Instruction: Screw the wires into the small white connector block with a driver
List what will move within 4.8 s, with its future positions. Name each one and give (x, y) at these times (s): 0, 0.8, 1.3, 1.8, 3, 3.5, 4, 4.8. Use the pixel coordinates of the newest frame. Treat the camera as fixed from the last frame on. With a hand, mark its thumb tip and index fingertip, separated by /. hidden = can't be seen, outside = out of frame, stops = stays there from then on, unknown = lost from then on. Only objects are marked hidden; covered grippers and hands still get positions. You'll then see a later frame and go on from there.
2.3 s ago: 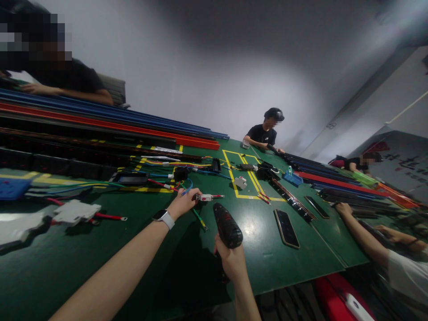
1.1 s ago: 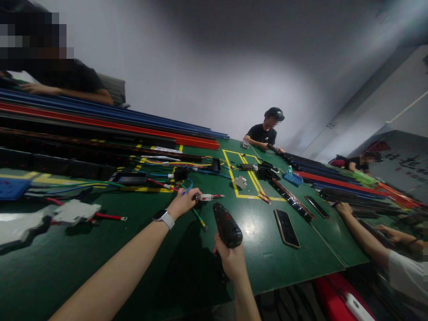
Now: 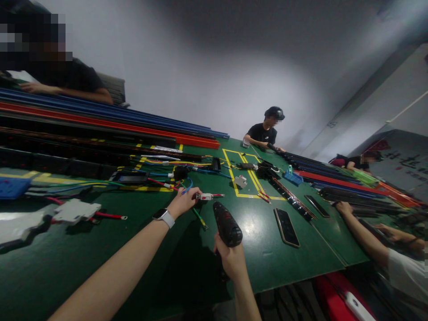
black cordless drill driver: (228, 228) (228, 229) (229, 229) (250, 214) (253, 211) stops
small white connector block: (207, 196) (207, 197) (207, 196) (207, 196) (202, 193) (203, 194) (204, 193) (190, 188)
black socket strip with coloured wires: (89, 169) (89, 169) (89, 169) (89, 169) (89, 169) (89, 169) (85, 167) (40, 158)
left hand: (198, 198)/(201, 196) (197, 198)/(202, 195) (198, 198)/(202, 195) (198, 197)/(202, 194) (193, 198)/(201, 191) (154, 200)/(159, 195) (109, 171)/(126, 167) (78, 158)/(98, 149)
right hand: (217, 234)/(216, 242) (217, 234)/(216, 242) (217, 236)/(216, 236) (245, 214)/(256, 198) (196, 195)/(202, 187) (195, 193)/(202, 189) (195, 193)/(202, 189) (182, 186)/(188, 184)

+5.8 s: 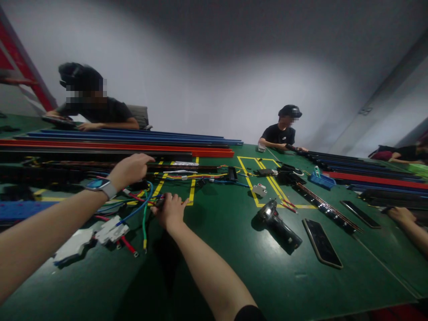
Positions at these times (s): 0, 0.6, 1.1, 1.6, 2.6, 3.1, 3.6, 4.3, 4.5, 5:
wire harness with black module: (232, 174) (232, 174) (233, 174) (232, 178) (227, 184) (223, 184) (221, 184) (219, 183) stops
small white connector block: (260, 191) (260, 191) (260, 191) (260, 191) (260, 191) (260, 191) (259, 188) (239, 203) (238, 201) (233, 202)
right hand: (152, 207)/(165, 196) (220, 210)/(216, 203) (220, 208)/(217, 203) (225, 205)/(224, 196) (229, 194)/(229, 191) (230, 194)/(228, 193) (255, 188)/(256, 181) (244, 203)/(241, 200) (242, 201)/(239, 197) (237, 204)/(233, 200)

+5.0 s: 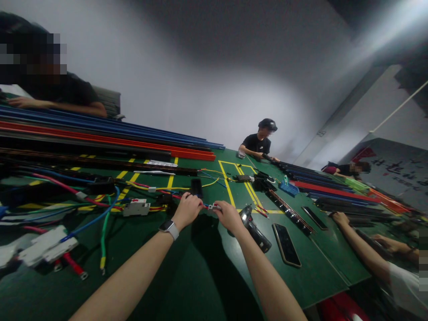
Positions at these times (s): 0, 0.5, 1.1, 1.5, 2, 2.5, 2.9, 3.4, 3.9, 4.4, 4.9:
black cordless drill driver: (254, 228) (254, 228) (247, 225) (246, 224) (245, 242) (230, 243) (218, 244) stops
left hand: (204, 205)/(203, 205) (206, 217)/(210, 208) (207, 210)/(208, 207) stops
right hand: (215, 210)/(212, 205) (213, 214)/(210, 209) (233, 225)/(240, 204) (250, 233)/(252, 215) (232, 250)/(231, 241) unknown

